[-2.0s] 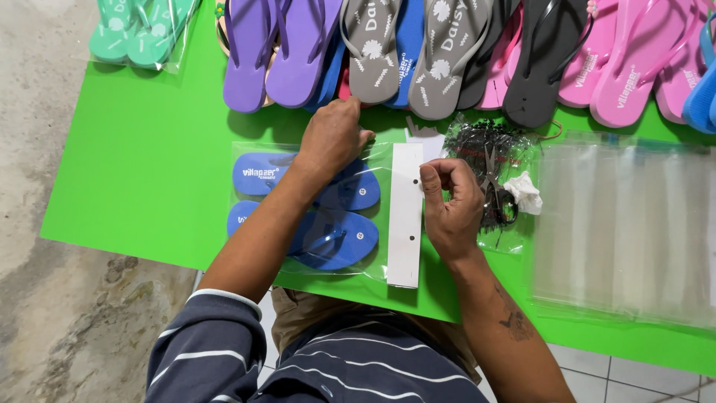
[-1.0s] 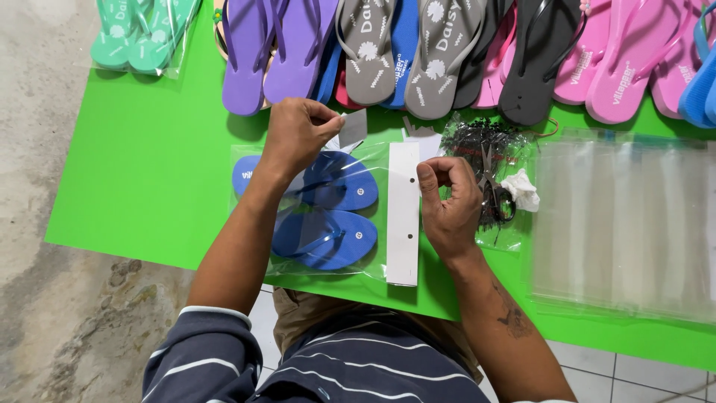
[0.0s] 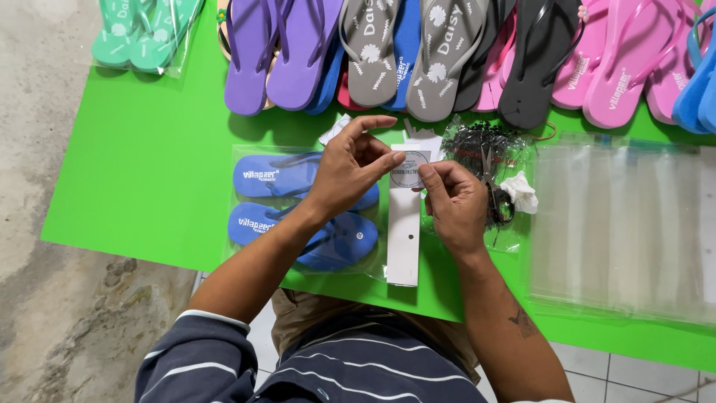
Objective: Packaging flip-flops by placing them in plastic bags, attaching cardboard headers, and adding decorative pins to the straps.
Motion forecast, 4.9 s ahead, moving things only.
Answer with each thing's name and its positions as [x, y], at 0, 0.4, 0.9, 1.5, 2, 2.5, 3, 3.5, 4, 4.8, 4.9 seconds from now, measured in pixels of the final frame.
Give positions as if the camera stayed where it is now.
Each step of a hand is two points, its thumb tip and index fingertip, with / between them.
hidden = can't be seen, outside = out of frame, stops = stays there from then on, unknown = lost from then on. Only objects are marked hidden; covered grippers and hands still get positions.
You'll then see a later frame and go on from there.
small square paper label: [409, 168] [407, 155] [408, 175] [404, 176] [392, 178] [424, 153] [445, 168] [385, 204] [360, 208] stops
left hand: [404, 155]/[393, 119] [395, 150]/[383, 123] [408, 197]/[399, 167] [393, 180]/[386, 185] [380, 181]/[373, 184] [270, 165]/[261, 159] [226, 191]/[218, 189] [235, 199]/[224, 193] [239, 200]/[225, 192] stops
right hand: [427, 165]/[419, 175] [414, 172]/[414, 179] [428, 167]/[423, 172] [424, 169]/[419, 175] [410, 172]/[411, 171] [437, 165]/[436, 170] [459, 173]/[456, 181] [403, 207]/[403, 212] [371, 209]/[376, 211] [399, 196]/[412, 211] [400, 196]/[418, 211]

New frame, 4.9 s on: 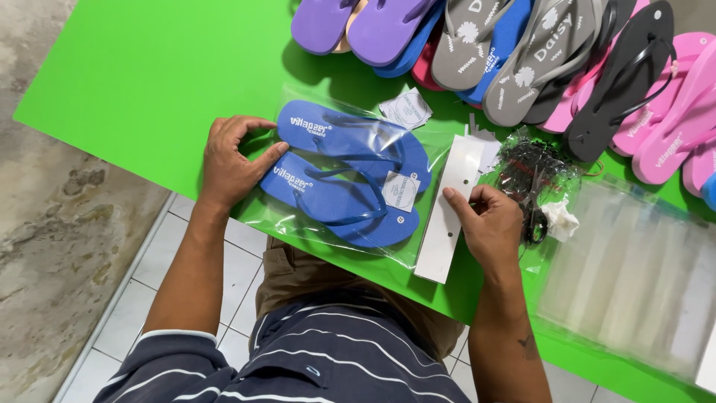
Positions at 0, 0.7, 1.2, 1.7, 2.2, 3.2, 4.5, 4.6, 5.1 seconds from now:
clear bag of blue flip-flops with white header: [360, 181] [367, 184] [371, 193] [376, 211] [380, 205] [423, 212] [423, 201] stops
small square paper label: [401, 190] [404, 189] [405, 196] [403, 207] [402, 190] [437, 176] [445, 171] stops
left hand: [286, 146]/[273, 128] [312, 105]/[293, 79] [318, 115]/[298, 111] [438, 151]/[432, 121] [433, 124]/[422, 131] [418, 112]/[411, 124] [414, 105]/[416, 125] [409, 103]/[414, 122] [407, 103]/[416, 117]
right hand: [452, 189]/[465, 209] [461, 188]/[487, 170] [468, 184]/[465, 177] [463, 185]/[457, 178] [519, 175]/[481, 173] [518, 167]/[507, 169] [526, 161]/[502, 161] [518, 161]/[505, 158] [520, 161]/[503, 162]

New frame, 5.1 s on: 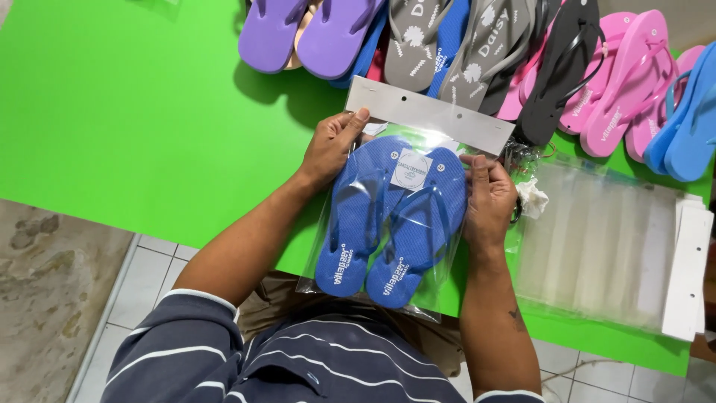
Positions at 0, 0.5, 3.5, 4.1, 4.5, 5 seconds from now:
clear bag of blue flip-flops with white header: [397, 204] [391, 211] outside stops
left hand: [366, 112]/[377, 124] [366, 117]/[374, 135] outside [322, 169]/[293, 125] [403, 214]/[402, 178] [400, 194]/[409, 169]
right hand: [481, 156]/[466, 158] [477, 157]/[457, 179] unknown

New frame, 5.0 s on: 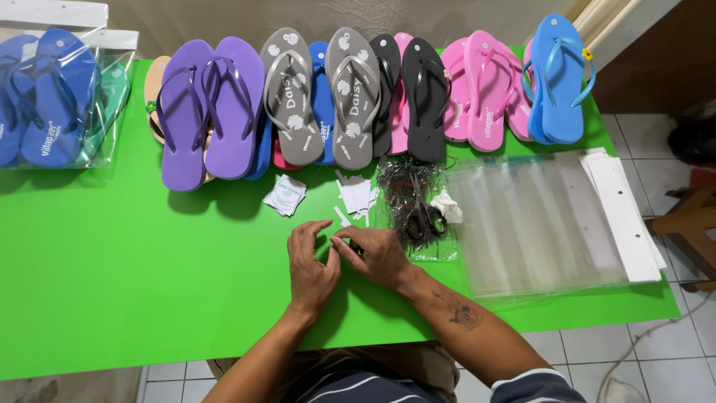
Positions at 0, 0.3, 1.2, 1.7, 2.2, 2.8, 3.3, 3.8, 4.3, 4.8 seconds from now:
light blue flip-flop with white flower: [536, 106] [536, 106] [536, 106] [550, 66] [402, 64] [269, 288] [315, 298] [320, 306] [323, 296] [319, 300]
light blue flip-flop with yellow flower: [559, 78] [559, 78] [552, 66] [582, 53] [373, 118] [324, 227] [342, 229] stops
left hand: [333, 246]/[330, 223] [341, 244]/[343, 226] [374, 224]/[383, 218] [376, 225]/[385, 219] [320, 184]/[307, 149] [226, 250]/[230, 252] [289, 249]/[293, 252] [308, 236]/[319, 239] [284, 251]/[298, 241] [314, 267]/[307, 247]
right hand: [334, 239]/[333, 237] [341, 237]/[338, 235] [535, 102]/[599, 87] [550, 115]/[599, 94] [421, 185]/[402, 145] [346, 287]/[359, 240] [377, 272]/[376, 249] [348, 256]/[335, 240] [329, 240]/[338, 219] [325, 267]/[323, 227]

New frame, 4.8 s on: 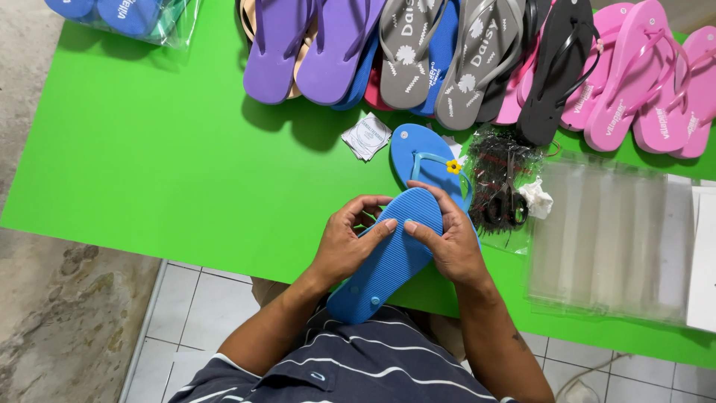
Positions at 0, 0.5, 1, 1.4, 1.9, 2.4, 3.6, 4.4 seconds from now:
light blue flip-flop with white flower: [387, 255] [375, 239] [385, 238] [390, 252] [354, 229] [341, 206] [342, 201] [335, 184]
light blue flip-flop with yellow flower: [428, 168] [428, 168] [428, 168] [428, 168] [428, 168] [433, 195] [397, 200] [397, 198]
left hand: [396, 223]/[390, 199] [375, 210]/[362, 185] [359, 188]/[349, 167] [398, 200]/[383, 212] [357, 180]/[344, 193] [326, 173]/[313, 169] [338, 170]/[321, 166] [391, 221]/[388, 216]
right hand: [408, 226]/[413, 182] [365, 277]/[411, 197] [402, 237]/[407, 202] [432, 213]/[405, 203] [422, 222]/[414, 205] [459, 177]/[479, 151] [422, 194]/[426, 181] [427, 190]/[427, 180]

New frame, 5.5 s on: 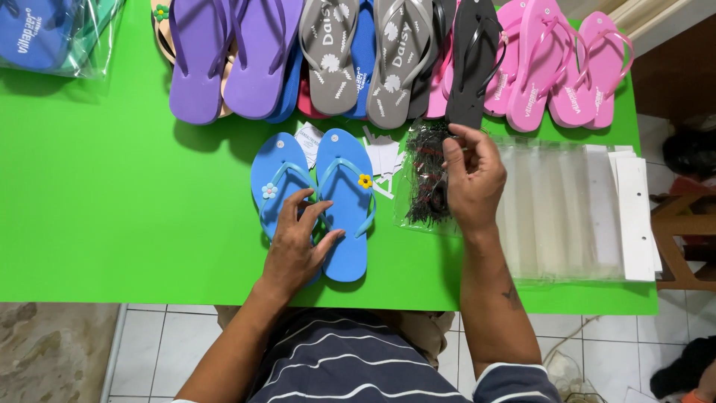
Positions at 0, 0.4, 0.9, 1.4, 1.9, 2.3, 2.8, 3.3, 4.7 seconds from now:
left hand: [341, 230]/[328, 204] [392, 221]/[389, 206] [428, 211]/[432, 192] [445, 225]/[443, 172] [449, 228]/[449, 180] [447, 229]/[451, 184] stops
right hand: [449, 142]/[449, 131] [458, 138]/[454, 134] [438, 143]/[438, 138] [502, 107]/[507, 92] [484, 120]/[486, 120] [499, 99]/[498, 100] [491, 109]/[491, 108] [492, 121]/[487, 110] [507, 113]/[508, 114]

